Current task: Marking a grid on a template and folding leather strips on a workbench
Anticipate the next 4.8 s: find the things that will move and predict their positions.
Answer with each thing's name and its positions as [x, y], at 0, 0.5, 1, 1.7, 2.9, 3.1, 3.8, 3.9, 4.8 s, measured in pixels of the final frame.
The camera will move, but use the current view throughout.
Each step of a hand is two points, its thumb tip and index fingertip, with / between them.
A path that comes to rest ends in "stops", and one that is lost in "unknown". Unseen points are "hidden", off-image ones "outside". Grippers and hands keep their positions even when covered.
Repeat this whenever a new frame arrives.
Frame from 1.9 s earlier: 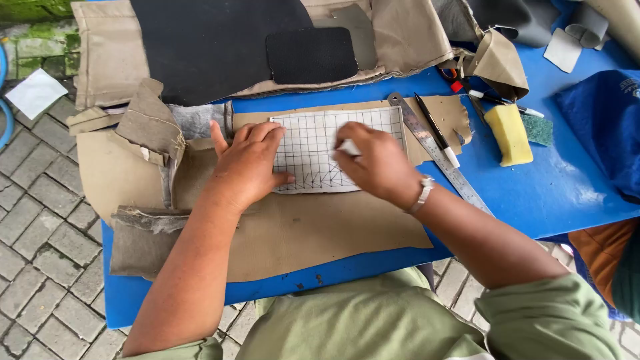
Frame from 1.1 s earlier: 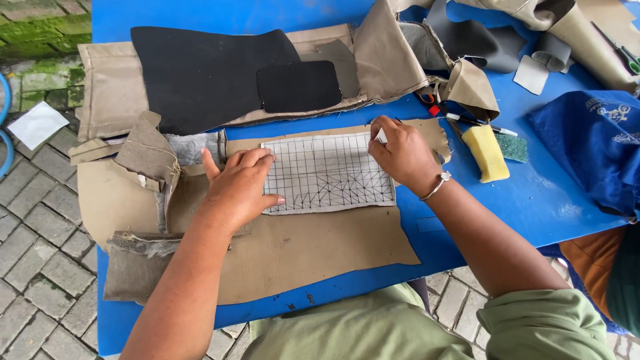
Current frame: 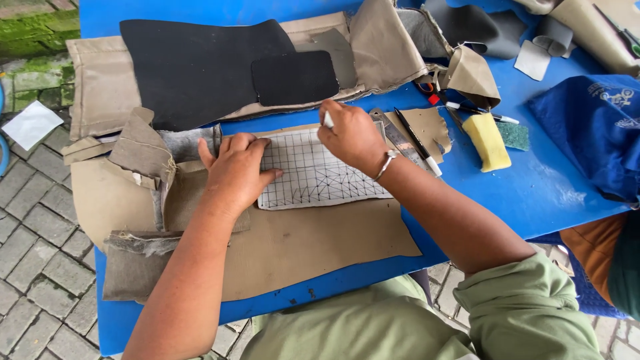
small white glue tube: [328, 120] [395, 110] [397, 118] hidden [396, 112] stops
left hand: [275, 176]/[266, 144] [273, 175]/[265, 143] [275, 163]/[275, 140] [277, 154]/[277, 137] [273, 159]/[276, 158] [275, 161]/[278, 149] [263, 145]/[271, 146] [261, 145]/[268, 149] [289, 152]/[287, 148]
right hand: [322, 130]/[325, 123] [384, 122]/[386, 114] [402, 137]/[390, 131] [362, 135]/[359, 127] [362, 146]/[358, 147] [368, 144]/[361, 137] [372, 131]/[366, 130] [375, 130]/[365, 132] [356, 140]/[359, 129]

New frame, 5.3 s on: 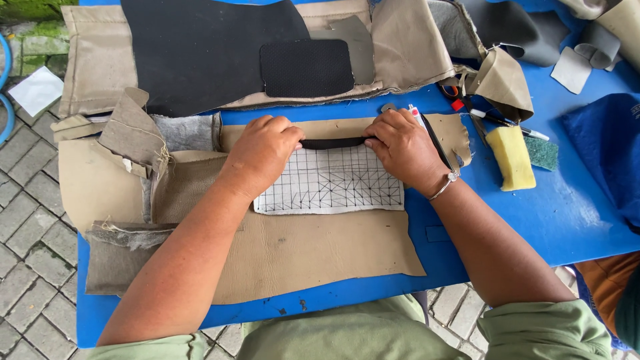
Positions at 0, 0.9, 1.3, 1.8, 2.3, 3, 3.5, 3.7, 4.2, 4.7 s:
left hand: [299, 145]/[296, 142] [287, 138]/[285, 146] [285, 148]/[287, 154] [283, 148]/[283, 145] [282, 143]/[285, 144] [280, 147]/[288, 138] [280, 150]/[282, 141] [277, 145]/[282, 140] [276, 147]/[281, 152] [278, 154]/[281, 141]
right hand: [364, 140]/[365, 134] [372, 135]/[368, 140] [372, 149]/[365, 150] [370, 144]/[367, 132] [369, 131]/[370, 138] [372, 140]/[369, 136] [373, 136]/[368, 134] [372, 136]/[370, 136] [370, 142]/[369, 148] [369, 148]/[369, 150]

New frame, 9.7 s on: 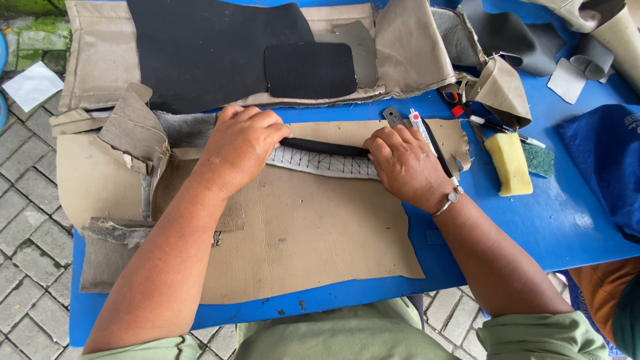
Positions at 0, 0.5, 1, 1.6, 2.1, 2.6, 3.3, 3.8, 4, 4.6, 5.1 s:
black leather piece with white grid-marked side: [324, 159] [324, 159] [322, 159] [329, 151] [331, 153] [329, 149] [332, 148] [333, 137] [330, 137] [329, 129] [329, 131]
left hand: [277, 145]/[281, 136] [272, 148]/[279, 153] [282, 152]/[283, 139] [285, 149]/[285, 146] [287, 156]/[290, 147] [290, 157]/[293, 141] [300, 171]/[300, 151] [298, 171]/[308, 126] [292, 173]/[292, 156] [290, 157]/[292, 152] [289, 158]/[300, 150]
right hand: [369, 150]/[371, 148] [367, 160]/[370, 164] [365, 157]/[364, 147] [369, 148]/[370, 150] [371, 157]/[370, 148] [368, 159]/[367, 146] [357, 171]/[355, 150] [366, 164]/[358, 128] [362, 169]/[361, 162] [362, 165]/[366, 148] [367, 161]/[350, 155]

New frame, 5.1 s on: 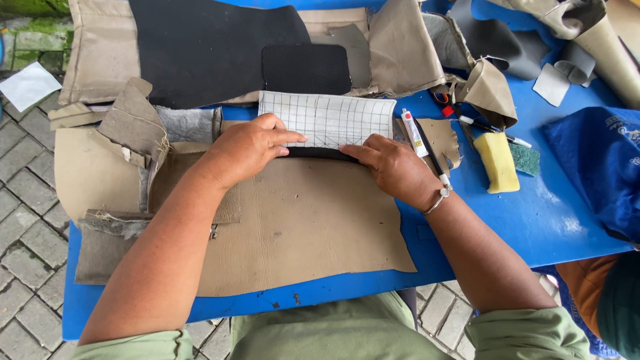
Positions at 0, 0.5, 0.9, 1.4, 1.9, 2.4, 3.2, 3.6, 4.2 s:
black leather piece with white grid-marked side: [325, 126] [324, 126] [325, 125] [325, 124] [327, 130] [326, 129] [327, 128] [327, 134] [325, 144]
left hand: [286, 152]/[297, 145] [286, 149]/[300, 147] [295, 156]/[301, 157] [301, 158]/[296, 156] [304, 157]/[302, 151] [297, 155]/[295, 151] [289, 161]/[294, 154] [285, 166]/[288, 158] [290, 175]/[289, 171]
right hand: [362, 156]/[345, 150] [366, 155]/[341, 153] [355, 161]/[338, 157] [351, 154]/[342, 146] [357, 154]/[350, 151] [355, 151]/[353, 148] [357, 159]/[355, 147] [355, 161]/[360, 156] [356, 168]/[359, 161]

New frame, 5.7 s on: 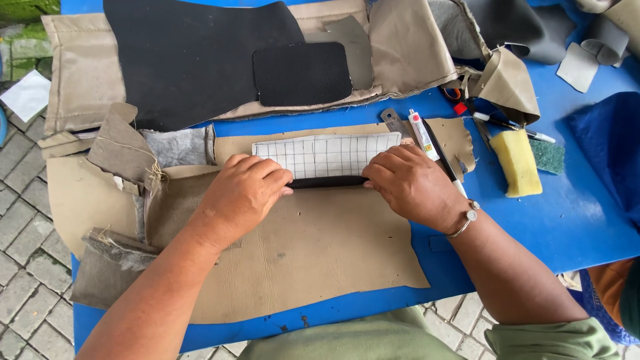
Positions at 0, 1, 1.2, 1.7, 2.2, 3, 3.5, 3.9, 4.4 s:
left hand: [288, 192]/[282, 183] [287, 191]/[283, 174] [286, 185]/[284, 174] [288, 183]/[284, 176] [284, 177]/[285, 170] [284, 185]/[281, 175] [284, 176]/[283, 166] [283, 176]/[281, 170] [284, 175]/[282, 162]
right hand: [364, 183]/[371, 177] [358, 185]/[363, 172] [361, 181]/[366, 171] [364, 177]/[368, 174] [363, 175]/[368, 170] [364, 178]/[368, 170] [364, 171]/[367, 163] [366, 168]/[367, 161] [364, 173]/[366, 159]

